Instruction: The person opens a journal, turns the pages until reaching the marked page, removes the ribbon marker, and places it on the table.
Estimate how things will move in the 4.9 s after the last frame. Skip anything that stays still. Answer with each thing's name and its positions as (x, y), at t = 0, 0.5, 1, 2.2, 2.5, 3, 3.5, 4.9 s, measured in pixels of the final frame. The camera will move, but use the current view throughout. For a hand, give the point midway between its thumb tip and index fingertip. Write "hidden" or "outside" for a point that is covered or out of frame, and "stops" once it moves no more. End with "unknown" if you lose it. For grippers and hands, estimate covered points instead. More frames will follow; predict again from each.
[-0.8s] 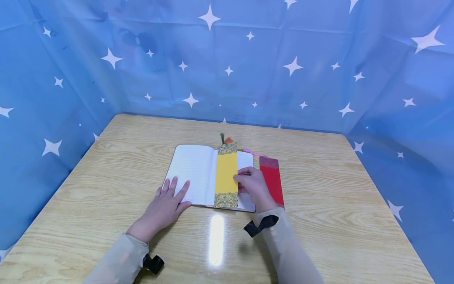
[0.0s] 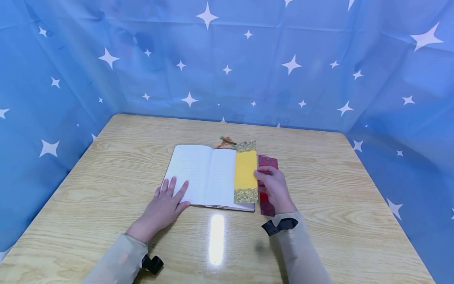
yellow bookmark with green tassel: (246, 171) (261, 171) (276, 173) (295, 186) stops
right hand: (261, 171) (277, 171) (291, 173) (312, 185) (315, 185) (296, 179) (272, 185) (248, 195)

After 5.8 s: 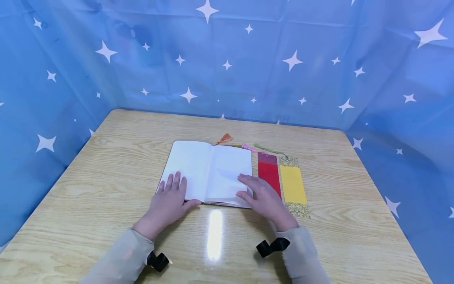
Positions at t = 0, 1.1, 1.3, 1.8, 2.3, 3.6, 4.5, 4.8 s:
left hand: (197, 189) (204, 181) (204, 179) (193, 179) (196, 184) (189, 193) unknown

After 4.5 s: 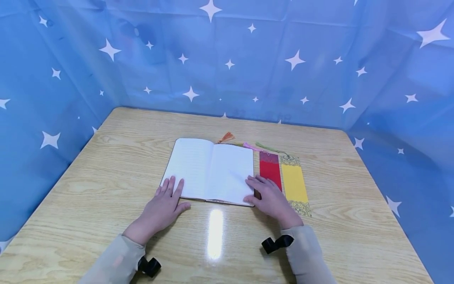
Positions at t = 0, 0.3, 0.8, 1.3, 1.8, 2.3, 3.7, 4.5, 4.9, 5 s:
right hand: (250, 190) (250, 188) (243, 186) (232, 185) (232, 182) (237, 180) (246, 186) (247, 193) stops

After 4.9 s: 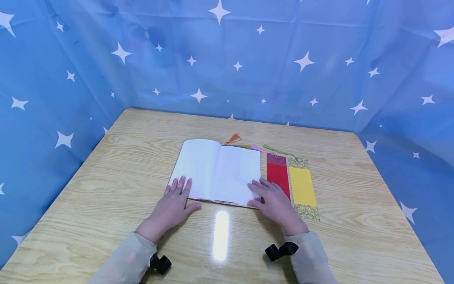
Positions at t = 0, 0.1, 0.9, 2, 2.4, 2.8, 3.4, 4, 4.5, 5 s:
right hand: (253, 194) (253, 193) (247, 190) (248, 186) (253, 180) (253, 181) (251, 182) (250, 182) (247, 177) (244, 173)

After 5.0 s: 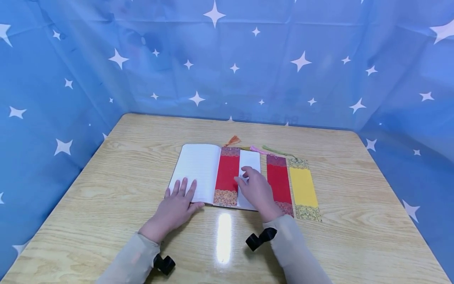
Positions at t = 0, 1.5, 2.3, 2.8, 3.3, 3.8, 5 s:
red bookmark with orange tassel: (228, 176) (228, 177) (239, 176) (248, 174) (262, 173) (278, 173) (314, 178)
right hand: (243, 175) (241, 179) (252, 178) (261, 176) (277, 174) (294, 173) (331, 176)

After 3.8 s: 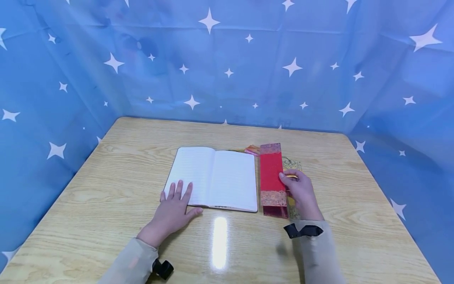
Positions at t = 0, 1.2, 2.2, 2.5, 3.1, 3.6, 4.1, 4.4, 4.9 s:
red bookmark with orange tassel: (272, 174) (307, 178) (321, 187) (321, 189) (319, 193) stops
right hand: (287, 174) (323, 176) (337, 186) (339, 190) (340, 195) (324, 184) (297, 181) (285, 183) (266, 191)

